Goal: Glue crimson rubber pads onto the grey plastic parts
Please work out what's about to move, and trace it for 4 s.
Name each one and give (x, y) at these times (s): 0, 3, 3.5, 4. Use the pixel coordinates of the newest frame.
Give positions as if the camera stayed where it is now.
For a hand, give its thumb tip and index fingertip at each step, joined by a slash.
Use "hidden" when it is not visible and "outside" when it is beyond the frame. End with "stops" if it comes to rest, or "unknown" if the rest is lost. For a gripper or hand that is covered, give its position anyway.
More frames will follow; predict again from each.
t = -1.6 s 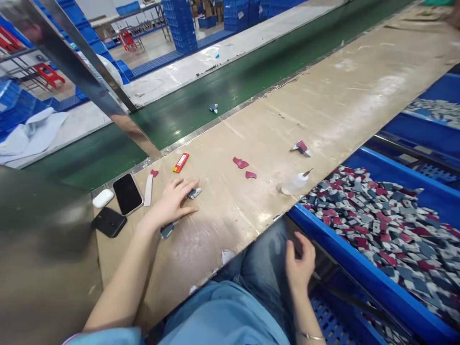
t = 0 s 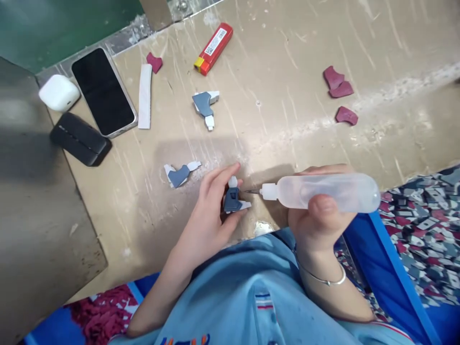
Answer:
translucent glue bottle with needle tip: (323, 193) (323, 217) hidden hidden
right hand: (313, 195)/(301, 178) (296, 218)/(291, 200) unknown

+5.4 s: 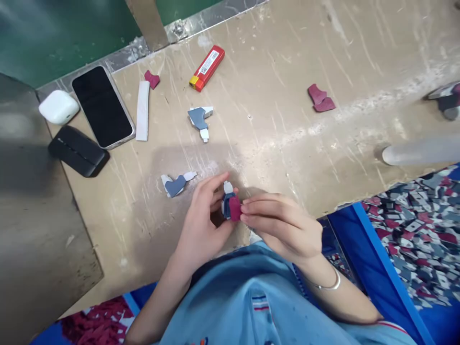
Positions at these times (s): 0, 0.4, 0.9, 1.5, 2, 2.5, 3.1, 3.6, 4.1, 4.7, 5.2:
translucent glue bottle with needle tip: (424, 150) (424, 150) (424, 150) (424, 150) (424, 150) (424, 150) (424, 150) (424, 150) (424, 150) (424, 150) (372, 180)
grey and white plastic part: (228, 202) (227, 203) (228, 205) (241, 205) (239, 206) (239, 209) (248, 226) (252, 231) (323, 201) (353, 135) (353, 135)
grey and white plastic part: (176, 185) (176, 185) (176, 185) (176, 185) (176, 185) (176, 185) (176, 185) (176, 185) (176, 185) (209, 196) (214, 206)
crimson rubber pad: (234, 208) (229, 205) (230, 209) (238, 208) (239, 211) (239, 213) (245, 216) (284, 204) (325, 191) (360, 130) (360, 130)
left hand: (237, 213)/(232, 177) (231, 215)/(234, 177) (231, 214)/(223, 182) (239, 213)/(234, 182) (242, 215)/(229, 183) (241, 211)/(224, 197) (241, 223)/(244, 221) (248, 232)/(241, 232) (234, 205)/(231, 166) (205, 199)/(206, 193) (227, 211)/(206, 175)
right hand: (249, 220)/(237, 223) (236, 219)/(228, 223) (237, 222)/(237, 221) (243, 220)/(254, 238) (245, 213)/(261, 178) (244, 221)/(256, 194) (239, 231)/(246, 217) (245, 244)/(245, 229) (327, 205)/(333, 195) (284, 202)/(304, 204) outside/(382, 165)

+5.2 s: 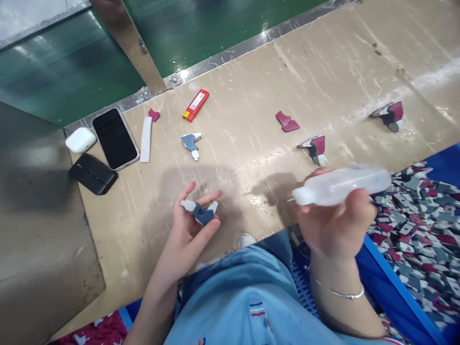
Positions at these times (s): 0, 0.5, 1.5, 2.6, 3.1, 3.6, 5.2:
translucent glue bottle with needle tip: (344, 185) (302, 217) hidden hidden (315, 232) (313, 229) (392, 142)
grey and white plastic part: (201, 212) (215, 216) (213, 213) (214, 213) (215, 213) (216, 214) (216, 217)
left hand: (214, 217)/(197, 188) (229, 225)/(215, 184) (227, 226)/(220, 191) (228, 225)/(220, 190) (228, 227)/(221, 192) (228, 226)/(221, 193) (224, 220)/(214, 189)
right hand: (365, 185)/(323, 172) (266, 224)/(263, 199) unknown

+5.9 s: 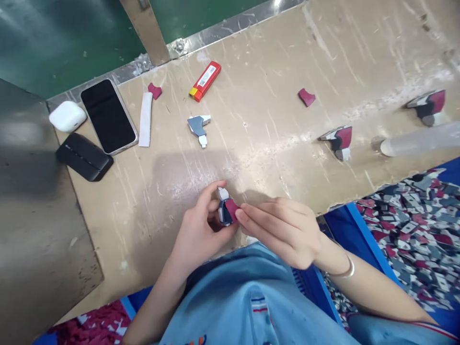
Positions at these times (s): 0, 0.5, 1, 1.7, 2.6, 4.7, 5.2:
grey and white plastic part: (225, 210) (228, 205) (249, 213) (444, 229) outside outside outside
crimson rubber pad: (232, 208) (230, 209) (247, 216) (416, 227) outside outside outside
left hand: (236, 220)/(228, 185) (240, 221)/(227, 180) (265, 222)/(250, 187) outside/(419, 214) outside outside outside
right hand: (248, 232)/(231, 236) (247, 226)/(229, 226) (261, 224)/(254, 218) outside outside outside outside

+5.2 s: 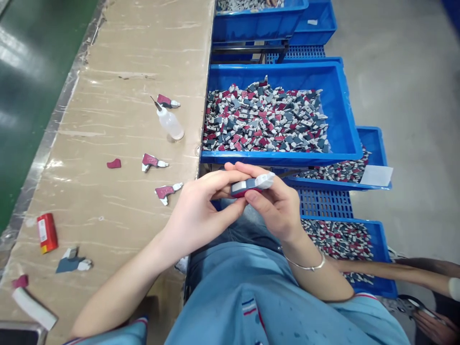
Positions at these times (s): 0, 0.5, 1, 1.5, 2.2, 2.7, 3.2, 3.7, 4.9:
grey and white plastic part: (248, 185) (250, 179) (129, 198) (121, 266) (134, 282) (139, 281) (137, 283) (138, 282) (146, 274)
crimson rubber pad: (244, 193) (247, 187) (128, 207) (116, 271) (127, 281) (132, 281) (130, 282) (130, 283) (139, 272)
left hand: (244, 197)/(251, 187) (252, 193)/(253, 178) (144, 202)/(103, 202) (145, 266)/(138, 268) (162, 275)/(158, 276) (166, 274)/(146, 278) (167, 278)/(116, 308) (167, 278)/(121, 304) (176, 275)/(115, 296)
right hand: (240, 192)/(230, 166) (250, 184)/(233, 163) (151, 201)/(140, 186) (112, 263)/(134, 251) (162, 288)/(151, 273) (159, 283)/(159, 275) (162, 285)/(157, 276) (161, 293)/(159, 276) (173, 238)/(164, 234)

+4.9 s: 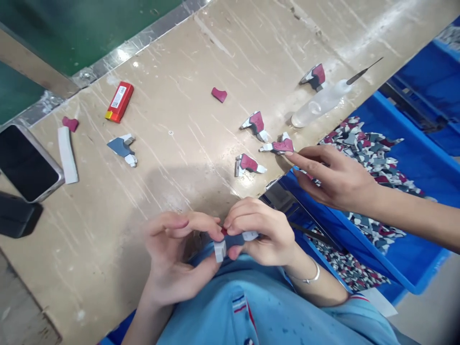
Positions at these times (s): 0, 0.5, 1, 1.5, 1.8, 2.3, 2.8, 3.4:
grey and white plastic part: (232, 241) (257, 229) (283, 220) (367, 174) (339, 93) (330, 82) stops
crimson rubber pad: (225, 231) (250, 219) (283, 216) (371, 168) (340, 91) (334, 79) stops
grey part with crimson pad: (248, 164) (248, 164) (248, 164) (254, 164) (249, 168) (214, 182) stops
grey part with crimson pad: (280, 146) (280, 146) (280, 146) (280, 146) (280, 146) (278, 153) (235, 206) (229, 206)
left hand: (217, 248)/(194, 235) (235, 235)/(216, 236) (245, 224)/(279, 204) (248, 190)/(259, 163) (246, 177)/(254, 169) (219, 197)/(216, 170) (234, 231)/(241, 186) (234, 217)/(230, 197)
right hand: (254, 219)/(250, 207) (236, 246)/(238, 218) (265, 233)/(288, 227) (328, 174)/(361, 179) (333, 96)/(334, 100) (273, 162)/(271, 149) (215, 211)/(237, 206) (230, 210)/(231, 200)

